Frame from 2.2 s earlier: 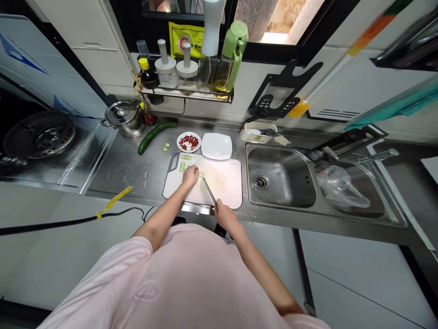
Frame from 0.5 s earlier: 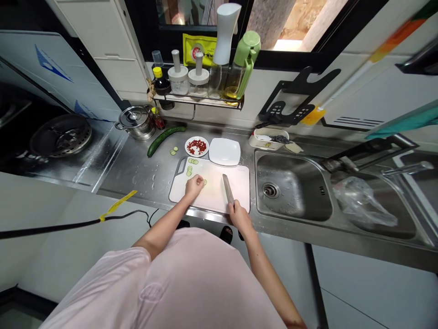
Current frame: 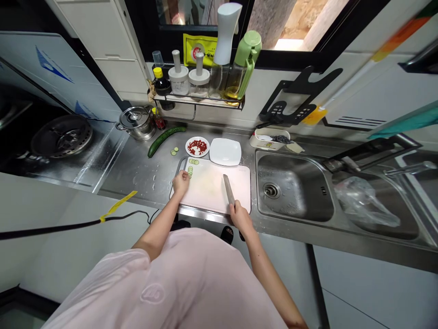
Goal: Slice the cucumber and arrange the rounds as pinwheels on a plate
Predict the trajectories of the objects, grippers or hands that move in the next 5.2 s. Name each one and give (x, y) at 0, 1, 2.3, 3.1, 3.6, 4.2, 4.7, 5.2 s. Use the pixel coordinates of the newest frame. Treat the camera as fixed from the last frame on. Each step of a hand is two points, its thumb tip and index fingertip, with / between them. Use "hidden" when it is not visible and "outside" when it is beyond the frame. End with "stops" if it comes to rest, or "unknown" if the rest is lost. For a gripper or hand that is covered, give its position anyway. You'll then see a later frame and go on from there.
kitchen knife: (229, 193) (229, 193) (228, 192) (218, 195) stops
cucumber round: (196, 163) (196, 162) (209, 178) stops
left hand: (188, 177)/(188, 175) (196, 165)/(196, 161) (205, 178)/(208, 174) stops
right hand: (232, 205)/(233, 208) (232, 205)/(233, 207) (231, 205)/(232, 207) (222, 208)/(223, 210) stops

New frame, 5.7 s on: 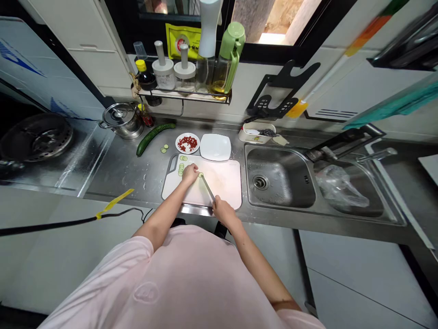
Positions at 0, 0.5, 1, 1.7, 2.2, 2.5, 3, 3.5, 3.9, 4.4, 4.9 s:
kitchen knife: (209, 190) (208, 188) (210, 191) (207, 188) (211, 193) (225, 186) (222, 184) stops
cucumber round: (201, 174) (200, 174) (200, 174) (200, 173) (201, 173) (200, 173) (201, 175) (190, 177) (180, 175) (180, 175) hidden
left hand: (197, 172)/(197, 169) (197, 172)/(197, 169) (197, 172)/(197, 169) (198, 172)/(198, 169) (200, 175)/(201, 172) (201, 176)/(201, 173) (201, 175)/(201, 175) (188, 177)/(187, 177) (178, 176)/(179, 175) (177, 176)/(178, 175) (181, 164)/(181, 160)
right hand: (214, 202)/(215, 203) (214, 201)/(214, 201) (215, 204)/(216, 205) (213, 200)/(213, 200) (217, 206)/(218, 207) (227, 199)/(227, 200) (223, 196)/(225, 198) stops

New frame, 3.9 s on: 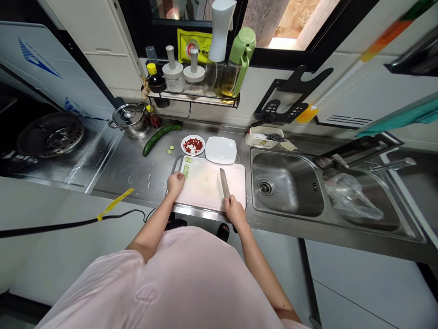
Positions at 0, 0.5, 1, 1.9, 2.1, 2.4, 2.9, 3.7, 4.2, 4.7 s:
kitchen knife: (225, 186) (226, 186) (226, 186) (227, 187) (226, 186) (226, 186) (225, 186) (215, 192) stops
cucumber round: (190, 160) (190, 160) (190, 160) (190, 160) (190, 160) (197, 164) (205, 175) stops
left hand: (183, 177)/(183, 177) (181, 178)/(183, 177) (186, 165)/(186, 162) (189, 162)/(189, 159) (188, 162)/(190, 159) (193, 164)/(195, 162) (201, 174)/(204, 171) stops
right hand: (227, 199)/(228, 201) (227, 199)/(228, 201) (227, 198)/(228, 201) (227, 198)/(229, 201) (228, 198)/(228, 201) (228, 198)/(228, 201) (226, 199)/(228, 201) (219, 204)/(221, 206) stops

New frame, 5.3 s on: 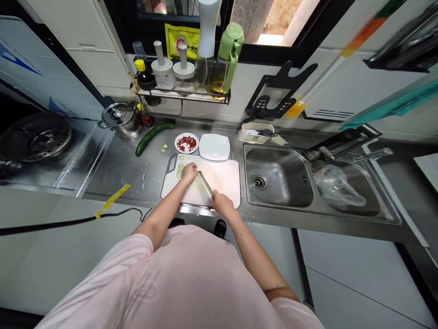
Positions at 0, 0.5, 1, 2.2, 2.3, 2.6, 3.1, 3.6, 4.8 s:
kitchen knife: (207, 186) (207, 186) (207, 186) (207, 186) (207, 186) (207, 186) (209, 191) (211, 194) (224, 184)
right hand: (214, 197)/(214, 197) (214, 197)/(214, 197) (213, 197)/(214, 197) (213, 198)/(214, 198) (214, 198)/(214, 198) (214, 198)/(214, 198) (216, 203)/(216, 204) (217, 206)/(217, 207) (225, 195)/(227, 197)

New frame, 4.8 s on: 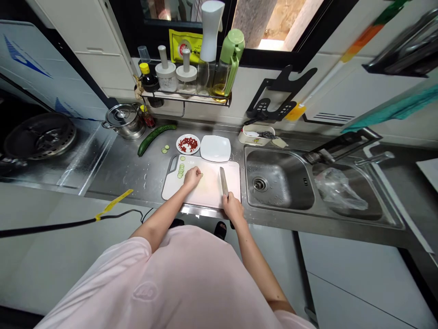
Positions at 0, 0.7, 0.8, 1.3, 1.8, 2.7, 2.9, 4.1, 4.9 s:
kitchen knife: (224, 185) (224, 184) (223, 184) (223, 184) (224, 184) (224, 184) (224, 185) (220, 184) (210, 189)
cucumber round: (201, 175) (183, 179) (181, 178) stops
cucumber round: (182, 158) (182, 158) (182, 158) (182, 158) (182, 158) (183, 158) (188, 160) (200, 174) (200, 173)
left hand: (200, 175)/(201, 174) (182, 179)/(182, 179) (179, 179)/(179, 178) (177, 178)/(178, 176) (180, 164)/(179, 160) (181, 159)/(182, 157) (186, 160)/(187, 158) (197, 171)/(198, 169) (197, 172)/(198, 169)
right hand: (225, 196)/(227, 198) (225, 196)/(227, 198) (225, 196)/(227, 198) (225, 196)/(227, 198) (225, 196)/(226, 199) (226, 196)/(226, 198) (225, 195)/(226, 199) (223, 197)/(224, 199) (215, 201)/(216, 202)

